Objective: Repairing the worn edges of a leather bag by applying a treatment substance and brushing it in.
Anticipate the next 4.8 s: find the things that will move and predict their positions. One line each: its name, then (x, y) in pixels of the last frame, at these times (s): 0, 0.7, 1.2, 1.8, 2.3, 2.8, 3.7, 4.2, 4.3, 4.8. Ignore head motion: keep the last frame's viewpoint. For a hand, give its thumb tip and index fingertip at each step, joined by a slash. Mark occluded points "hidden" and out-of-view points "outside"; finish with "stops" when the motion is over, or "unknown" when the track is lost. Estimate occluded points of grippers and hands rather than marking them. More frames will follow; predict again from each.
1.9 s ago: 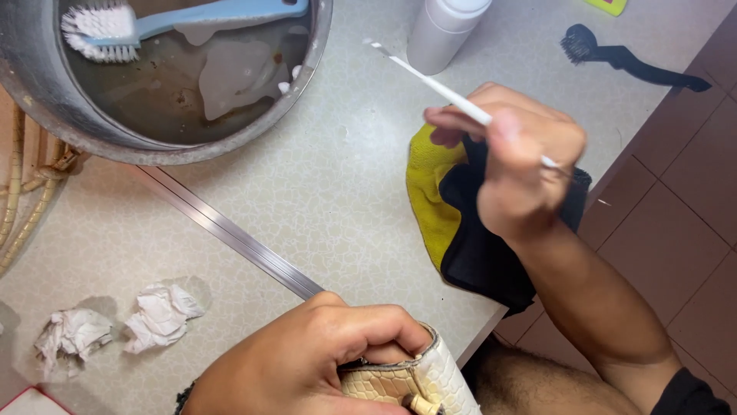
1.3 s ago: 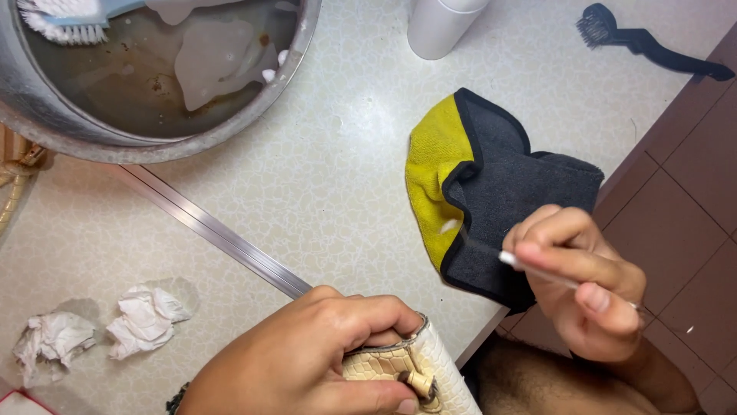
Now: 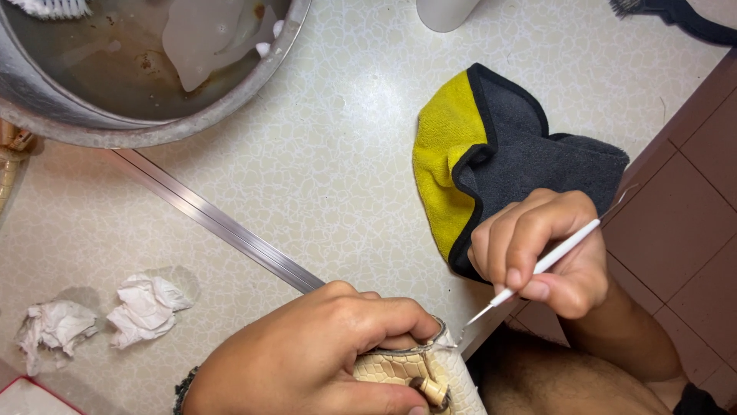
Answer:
white-handled metal dental pick: (547, 262) (535, 262) (569, 270) (551, 264) (556, 270) (543, 279) (539, 282) (545, 288) stops
right hand: (519, 288)/(514, 287) (510, 290)/(504, 289) (537, 314)/(533, 311) (527, 315)/(520, 314) (528, 316)/(518, 315) (509, 315)/(519, 297) (502, 321)/(512, 304) (507, 335)/(527, 311) stops

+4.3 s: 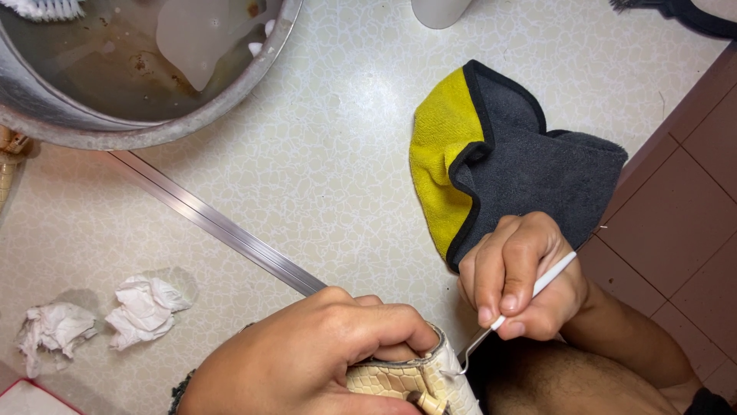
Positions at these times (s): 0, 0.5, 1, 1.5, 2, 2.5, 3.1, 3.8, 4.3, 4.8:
white-handled metal dental pick: (537, 288) (537, 286) (539, 289) (539, 286) (540, 289) (541, 287) (539, 292) (636, 215) hidden hidden
cream crocodile-pattern leather bag: (415, 384) (416, 385) (416, 387) (417, 387) (415, 389) (416, 389) (416, 389) (468, 306) (493, 223) (532, 283)
yellow and gray microfiber cloth: (508, 166) (508, 166) (508, 166) (508, 166) (508, 166) (508, 166) (508, 166) (505, 155) (477, 124) (477, 124)
left hand: (420, 414)/(426, 365) outside/(427, 368) outside/(428, 366) outside/(429, 371) outside/(427, 368) outside/(428, 372) outside/(426, 372) (378, 259)/(347, 224) (359, 316)/(280, 288) (415, 342)/(353, 315)
right hand: (497, 336)/(515, 314) (498, 332)/(516, 310) (501, 340)/(518, 315) (499, 331)/(520, 312) (499, 338)/(519, 318) (501, 334)/(520, 314) (502, 339)/(518, 320) (610, 225)/(614, 205) outside unknown

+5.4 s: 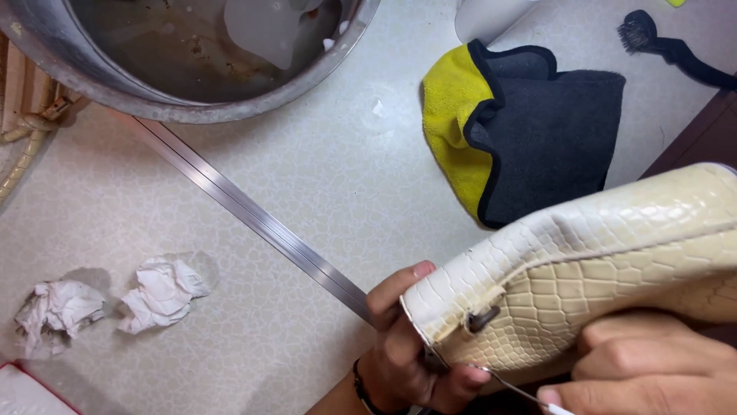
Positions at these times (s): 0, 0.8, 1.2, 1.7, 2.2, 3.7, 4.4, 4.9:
white-handled metal dental pick: (557, 409) (556, 406) (587, 410) (604, 406) (598, 406) (578, 406) stops
cream crocodile-pattern leather bag: (570, 267) (581, 261) (587, 268) (603, 279) (605, 276) (612, 280) stops
left hand: (476, 371)/(439, 313) (463, 392)/(455, 320) (483, 357)/(462, 348) (491, 361)/(476, 346) (488, 357)/(475, 339) (489, 369)/(484, 346) (488, 361)/(485, 343) (486, 355)/(484, 343)
right hand: outside/(536, 387) outside/(554, 392) outside/(603, 390) outside/(596, 376) outside/(595, 379) outside/(595, 390) stops

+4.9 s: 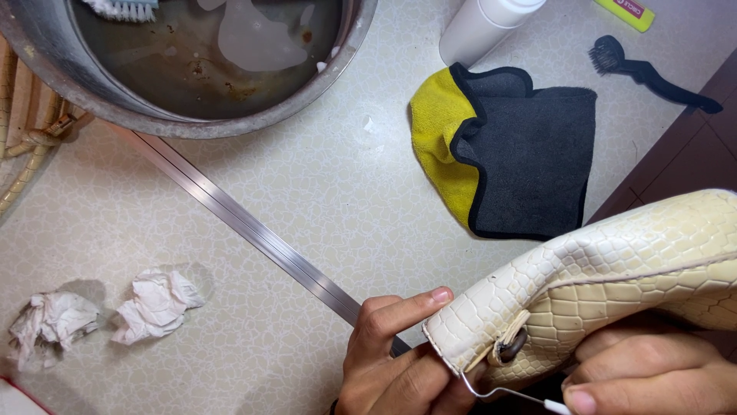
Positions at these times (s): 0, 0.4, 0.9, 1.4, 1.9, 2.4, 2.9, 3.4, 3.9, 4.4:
white-handled metal dental pick: (558, 407) (561, 403) (559, 403) (567, 403) (692, 381) (557, 340) outside outside outside outside
cream crocodile-pattern leather bag: (582, 284) (581, 283) (581, 283) (586, 284) (495, 280) (398, 294) (487, 289) (593, 314) (595, 303) (600, 306)
left hand: (469, 354)/(468, 344) (468, 357)/(466, 342) (469, 355)/(466, 345) (467, 367)/(469, 342) (422, 348)/(411, 311) (364, 355)/(350, 334) (406, 375)/(414, 343) (469, 364)/(471, 348) (468, 377)/(468, 344) (470, 376)/(476, 354)
right hand: outside/(572, 388) outside/(574, 385) outside/(574, 388) outside/(583, 388) outside/(687, 398) (500, 390)/(573, 314) outside outside/(580, 407) (560, 406)/outside (569, 403)/(575, 413)

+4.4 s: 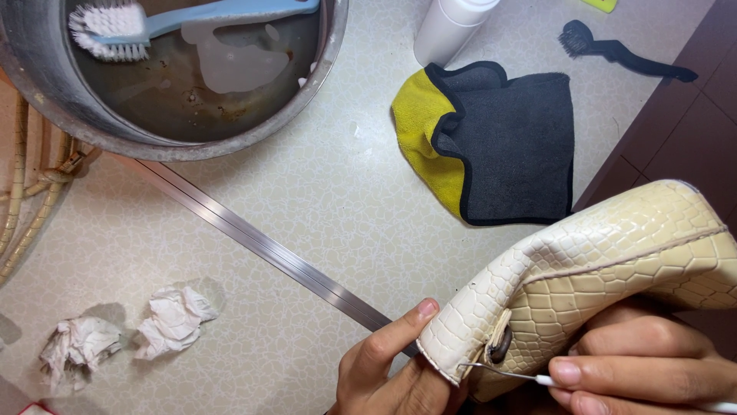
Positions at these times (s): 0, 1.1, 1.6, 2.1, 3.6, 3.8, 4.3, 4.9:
right hand: (572, 380)/(578, 389) (580, 388)/(575, 388) (573, 391)/(578, 390) (567, 393)/(579, 393) (577, 391)/(582, 393) (570, 389)/(582, 392) (575, 405)/(571, 380) (578, 401)/(570, 384)

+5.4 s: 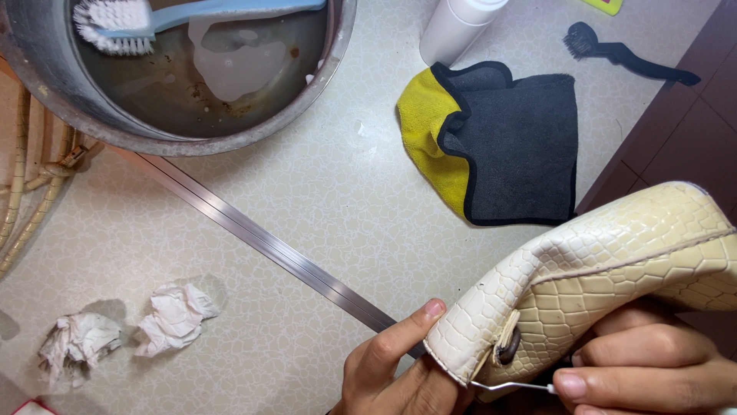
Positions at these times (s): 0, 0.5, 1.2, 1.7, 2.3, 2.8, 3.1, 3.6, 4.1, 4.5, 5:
right hand: (579, 405)/(567, 376) (575, 403)/(571, 394) (580, 405)/(577, 401) (581, 405)/(571, 390) (585, 403)/(576, 396) (587, 408)/(572, 390) outside/(570, 397) (583, 408)/(572, 398) outside/(574, 400) (587, 395)/(578, 391) (584, 412)/(568, 396)

